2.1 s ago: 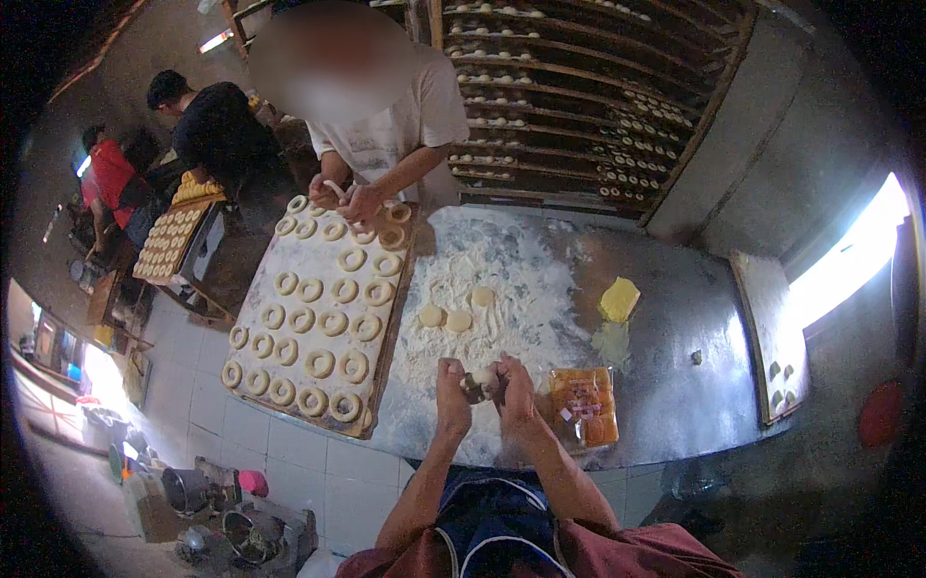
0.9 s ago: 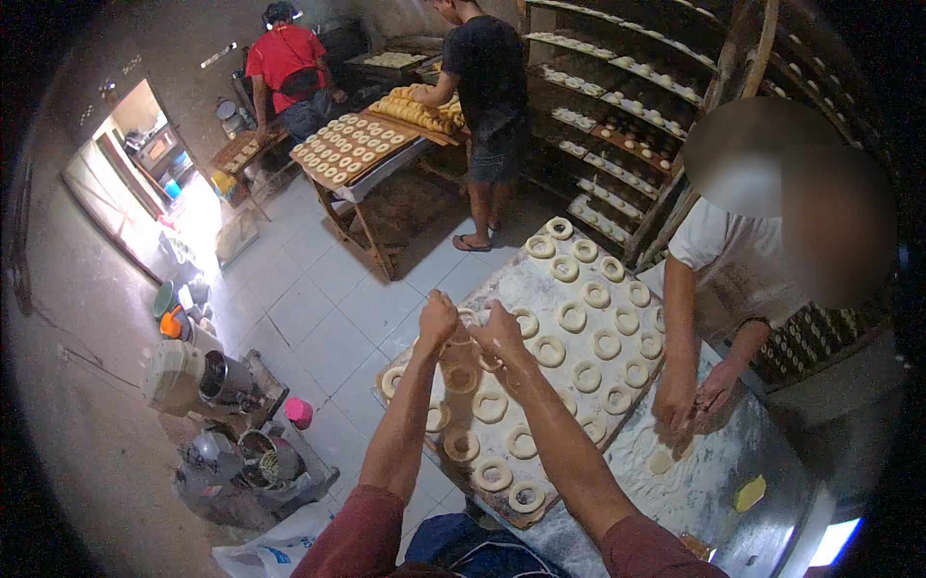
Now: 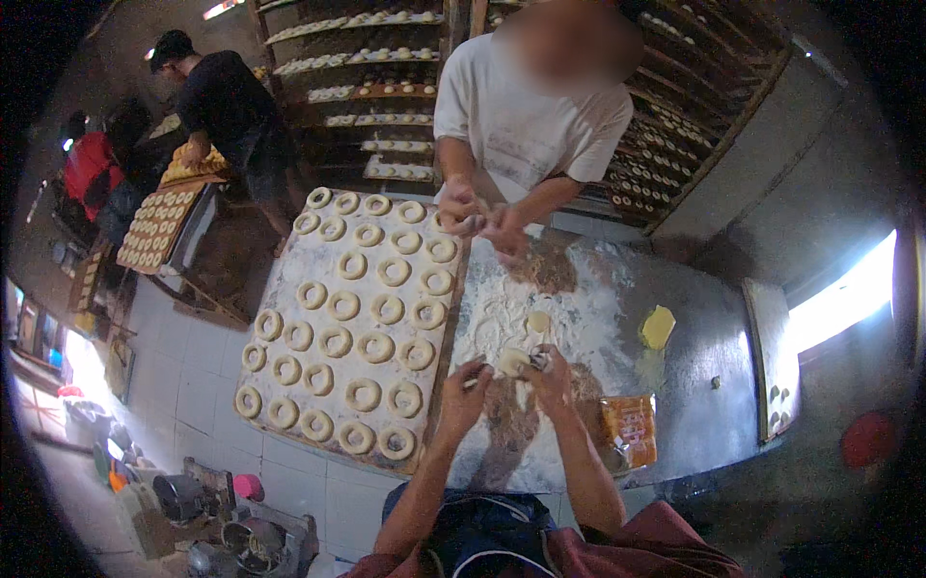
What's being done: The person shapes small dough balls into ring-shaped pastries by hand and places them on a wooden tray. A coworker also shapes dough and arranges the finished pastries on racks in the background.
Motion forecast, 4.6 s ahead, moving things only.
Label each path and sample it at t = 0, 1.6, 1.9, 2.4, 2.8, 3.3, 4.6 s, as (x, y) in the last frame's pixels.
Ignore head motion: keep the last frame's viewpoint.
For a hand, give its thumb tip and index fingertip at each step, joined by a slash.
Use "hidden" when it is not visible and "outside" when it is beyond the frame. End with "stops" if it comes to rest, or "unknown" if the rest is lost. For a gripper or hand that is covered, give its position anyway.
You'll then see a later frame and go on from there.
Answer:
pale dough piece: (514, 363) (343, 314) (282, 294) (287, 277) (271, 274) (272, 291) (272, 291)
left hand: (488, 370)/(484, 358) (333, 320)/(347, 329) (275, 284)/(291, 294) (293, 276)/(288, 278) (294, 290)/(280, 279) (572, 398)/(576, 374) (343, 476)/(342, 477)
right hand: (519, 369)/(535, 350) (353, 311)/(358, 317) (297, 277)/(304, 292) (383, 349)/(392, 329) (515, 406)/(524, 391) (583, 378)/(545, 377) (524, 427)/(523, 418)

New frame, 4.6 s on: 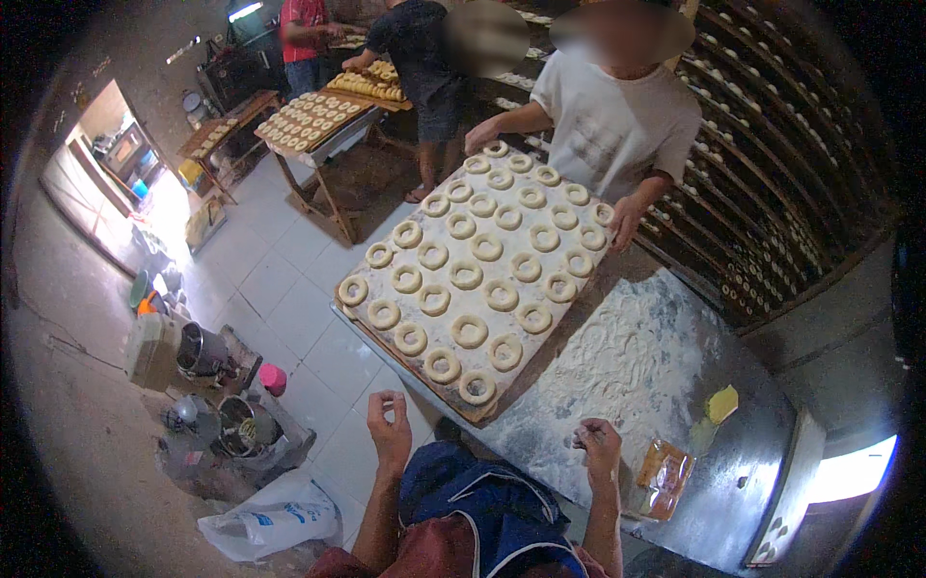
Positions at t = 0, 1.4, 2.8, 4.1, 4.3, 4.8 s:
pale dough piece: hidden (612, 392) (564, 407) (473, 395) stops
pale dough piece: hidden (497, 377) (497, 377) (551, 405) (617, 421) (627, 421)
pale dough piece: hidden (463, 362) (463, 362) (449, 357) (506, 350) (581, 381)
left hand: (403, 396)/(399, 397) (598, 397)/(594, 385) (555, 393)/(553, 402) (461, 367)/(455, 354) (519, 362)/(509, 348) (623, 422)/(623, 415)
right hand: (580, 431)/(582, 424) (610, 397)/(622, 392) (571, 398)/(564, 398) (550, 413)/(553, 401) (615, 421)/(624, 413) (625, 429)/(642, 416)

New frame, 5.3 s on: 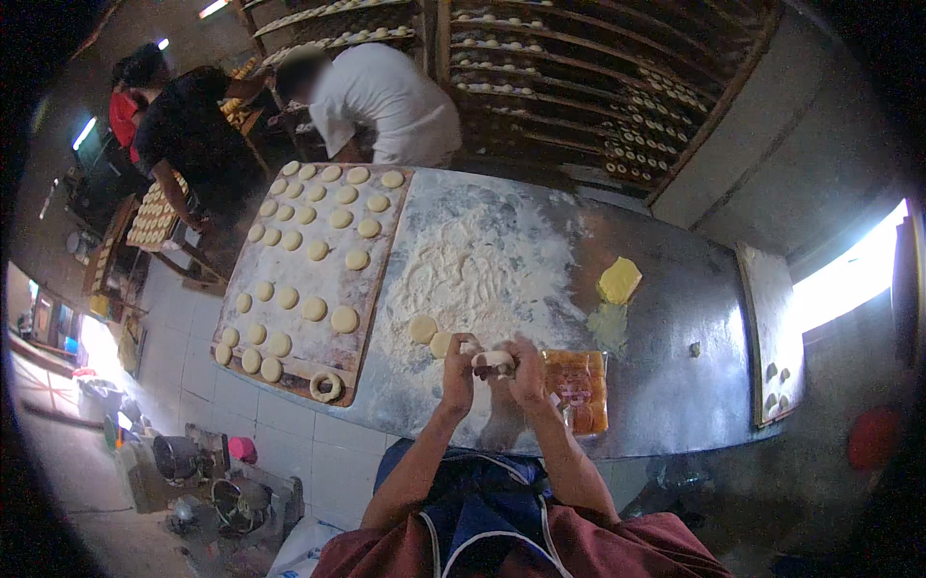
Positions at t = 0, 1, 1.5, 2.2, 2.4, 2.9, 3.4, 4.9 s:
pale dough piece: (493, 360) (363, 372) (341, 350) (333, 350) stops
pale dough piece: (344, 319) (344, 319) (345, 326) (467, 323) (473, 328) (501, 359) (471, 341) (344, 310)
pale dough piece: (314, 308) (314, 308) (314, 308) (412, 311) (445, 317) stops
pale dough piece: (279, 344) (279, 344) (279, 344) (279, 344) (279, 344) (279, 344) (279, 344) (437, 333)
left hand: (473, 356)/(476, 343) (345, 354)/(357, 358) (343, 351)/(336, 343) (419, 310)/(409, 296) (469, 330)/(472, 326) (495, 362)/(491, 336) (455, 326)/(462, 332) (316, 353)/(306, 345)
right hand: (501, 353)/(502, 339) (369, 371)/(373, 360) (352, 330)/(346, 315) (477, 325)/(487, 312) (484, 336)/(502, 316) (519, 333)/(502, 327) (479, 343)/(489, 317) (446, 348)/(454, 331)

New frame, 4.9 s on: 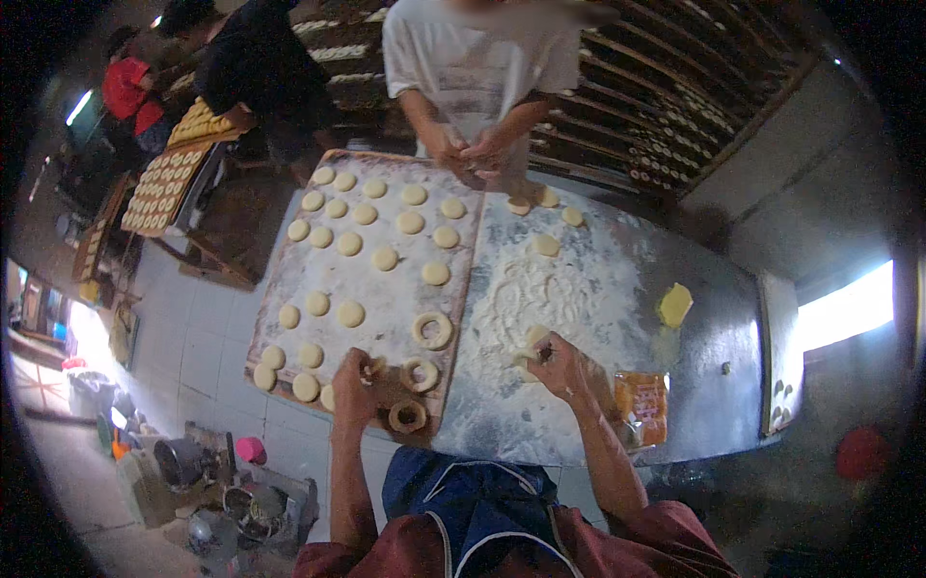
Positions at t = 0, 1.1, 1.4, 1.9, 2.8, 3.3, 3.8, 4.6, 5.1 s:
pale dough piece: (532, 357) (576, 382) (552, 373) (454, 378) (361, 409) stops
pale dough piece: (330, 397) (330, 397) (330, 397) (330, 397) (333, 394) (525, 367) stops
pale dough piece: (350, 314) (350, 314) (350, 314) (350, 314) (354, 315) (567, 367) (568, 373) (540, 369) (459, 377)
left hand: (384, 375)/(372, 367) (551, 375)/(548, 364) (538, 354)/(540, 359) (433, 367)/(440, 368) (346, 398)/(334, 390) (527, 390)/(516, 374) (565, 373)/(561, 365) (530, 357)/(528, 357) (443, 357)/(455, 367)
right hand: (527, 367)/(534, 349) (576, 370)/(570, 358) (556, 374)/(563, 355) (462, 388)/(465, 368) (359, 320)/(357, 306) (564, 369)/(573, 358) (575, 381)/(588, 353) (548, 359)/(532, 351) (467, 354)/(473, 375)

